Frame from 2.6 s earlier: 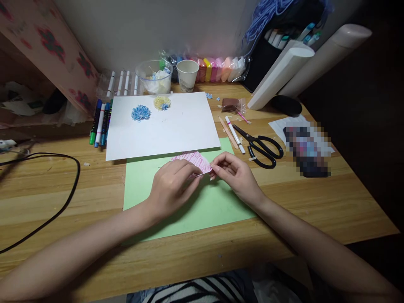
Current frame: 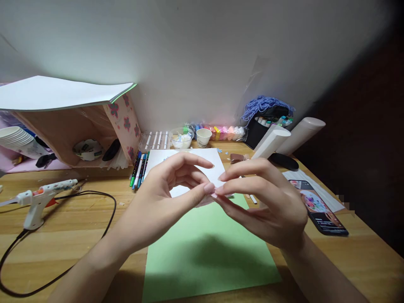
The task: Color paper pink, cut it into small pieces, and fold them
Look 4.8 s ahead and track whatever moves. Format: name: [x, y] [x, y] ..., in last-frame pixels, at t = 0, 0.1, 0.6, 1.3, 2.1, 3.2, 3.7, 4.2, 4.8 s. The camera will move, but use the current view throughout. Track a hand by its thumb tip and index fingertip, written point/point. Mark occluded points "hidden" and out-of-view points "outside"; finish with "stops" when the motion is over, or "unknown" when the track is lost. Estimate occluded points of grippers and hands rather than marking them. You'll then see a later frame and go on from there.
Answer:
pink-colored tissue paper: [207, 198] [205, 202] [206, 189] [212, 190] [202, 192] [211, 202] [202, 208] [210, 198] [216, 183]
left hand: [214, 186]/[211, 167] [214, 183]/[211, 166] [208, 176]/[206, 161] [210, 177]/[207, 164] [204, 176]/[201, 161] [215, 197]/[216, 188] [205, 183]/[204, 190] [206, 178]/[206, 185] [212, 178]/[215, 182]
right hand: [220, 193]/[221, 195] [221, 192]/[221, 195] [220, 197]/[219, 200] [217, 195]/[215, 202] [215, 184]/[214, 185] [221, 189]/[218, 196] [213, 191]/[212, 193] [218, 184]/[216, 188] [220, 172]/[223, 164]

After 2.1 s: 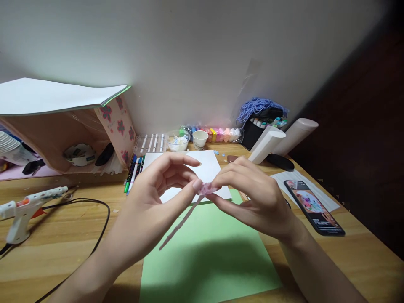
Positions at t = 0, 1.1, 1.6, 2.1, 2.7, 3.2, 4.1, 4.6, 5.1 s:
pink-colored tissue paper: [199, 199] [209, 210] [199, 216] [207, 205] [213, 190] [217, 189] [211, 183] [213, 179] [211, 180]
left hand: [200, 183]/[197, 167] [213, 204]/[213, 194] [202, 189]/[201, 196] [203, 185]/[203, 191] [209, 184]/[213, 188] [217, 188]/[205, 185] [208, 183]/[204, 199] [206, 179]/[201, 197] [206, 180]/[203, 198]
right hand: [212, 190]/[212, 191] [219, 195]/[216, 203] [211, 197]/[210, 200] [216, 191]/[213, 194] [217, 177]/[220, 169] [219, 173]/[221, 176] [213, 183]/[219, 195] [220, 175]/[228, 187] [213, 181]/[215, 191]

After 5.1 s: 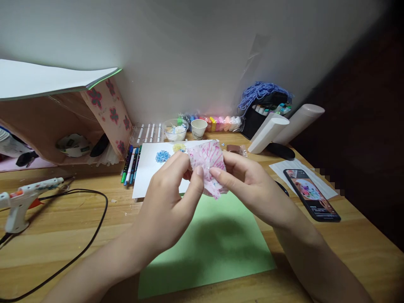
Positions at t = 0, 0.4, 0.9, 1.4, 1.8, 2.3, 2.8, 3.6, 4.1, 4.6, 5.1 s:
pink-colored tissue paper: [207, 167] [209, 165] [211, 176] [212, 172] [213, 171] [213, 164] [207, 167] [210, 165] [197, 162] [199, 192] [201, 185]
left hand: [202, 168]/[198, 186] [200, 166]/[194, 184] [206, 174]/[204, 189] [203, 173]/[202, 187] [203, 172]/[197, 189] [199, 169]/[192, 187] [202, 170]/[199, 188] [199, 169]/[194, 186] [191, 159]/[181, 177] [199, 162]/[194, 187] [200, 167]/[194, 181]
right hand: [209, 169]/[211, 179] [213, 166]/[219, 178] [203, 166]/[205, 181] [213, 158]/[211, 173] [216, 156]/[204, 165] [219, 153]/[206, 160] [204, 175]/[204, 176] [213, 169]/[217, 173] [223, 167]/[221, 154] [204, 196]/[199, 199] [209, 179]/[204, 182]

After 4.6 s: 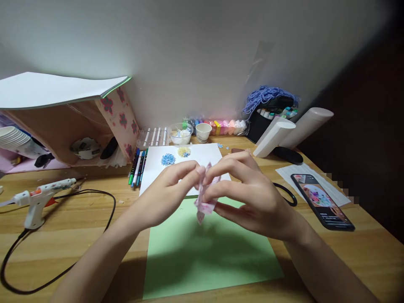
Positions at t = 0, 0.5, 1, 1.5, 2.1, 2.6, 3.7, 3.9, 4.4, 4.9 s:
pink-colored tissue paper: [205, 194] [206, 187] [205, 188] [201, 191] [202, 189] [206, 192] [204, 191] [204, 187] [203, 188] [202, 185]
left hand: [205, 165]/[199, 189] [205, 170]/[199, 184] [204, 167]/[199, 181] [208, 169]/[200, 184] [204, 165]/[197, 180] [207, 167]/[198, 181] [207, 163]/[199, 174] [205, 163]/[199, 173] [207, 166]/[199, 176] [202, 160]/[197, 174]
right hand: [209, 198]/[204, 201] [214, 182]/[209, 184] [215, 183]/[211, 185] [212, 184]/[209, 188] [213, 185]/[209, 187] [211, 185]/[211, 189] [211, 185]/[213, 183] [204, 187]/[209, 176] [202, 183]/[207, 184] [204, 186]/[208, 181]

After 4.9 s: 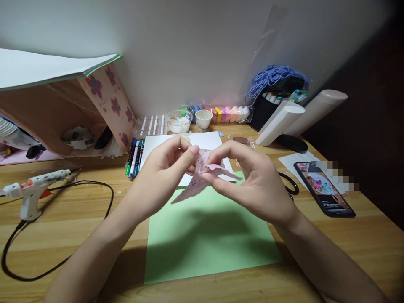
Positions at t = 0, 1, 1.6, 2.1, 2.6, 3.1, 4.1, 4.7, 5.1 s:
pink-colored tissue paper: [202, 174] [206, 178] [202, 171] [212, 173] [206, 166] [212, 157] [220, 157] [232, 205] [245, 181]
left hand: [202, 147]/[196, 162] [208, 152]/[201, 166] [204, 147]/[194, 162] [206, 151]/[196, 153] [210, 155]/[201, 178] [202, 148]/[196, 169] [201, 145]/[215, 159] [241, 192]/[227, 194] [255, 179]/[248, 176]
right hand: [205, 175]/[209, 170] [206, 177]/[206, 179] [219, 158]/[219, 158] [224, 163]/[226, 170] [213, 164]/[217, 172] [224, 147]/[232, 157] [221, 154]/[207, 148] [260, 177]/[233, 187] [258, 174]/[248, 173]

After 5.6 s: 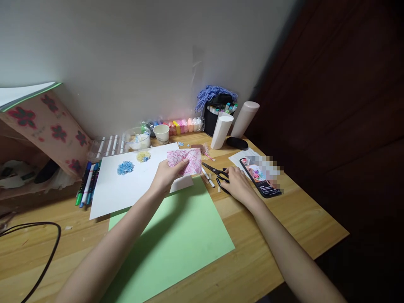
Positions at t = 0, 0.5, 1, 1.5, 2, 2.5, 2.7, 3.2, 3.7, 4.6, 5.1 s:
pink-colored tissue paper: [186, 162] [176, 153] [182, 157] [184, 160] [182, 160] [185, 161] [186, 161] [189, 164] [188, 165] [186, 173] [188, 175]
black scissors: [220, 175] [218, 186] [206, 200] [208, 199] [207, 198] [209, 198] [210, 197] [211, 196] [209, 195] [206, 200] [206, 200]
left hand: [192, 159]/[189, 162] [179, 150]/[179, 153] [185, 153]/[186, 159] [187, 156]/[187, 159] [187, 155]/[186, 159] [190, 157]/[188, 159] [191, 159]/[190, 160] [190, 163]/[194, 160] [190, 163]/[194, 159] [196, 163]/[193, 163] [198, 166]/[195, 167]
right hand: [224, 182]/[225, 175] [232, 172]/[204, 188] [216, 193]/[195, 207] [218, 197]/[200, 207] [216, 197]/[200, 207] [223, 194]/[202, 207] [222, 193]/[202, 206] [221, 191]/[202, 206] [210, 194]/[203, 204] [214, 201]/[198, 209] [218, 202]/[197, 207]

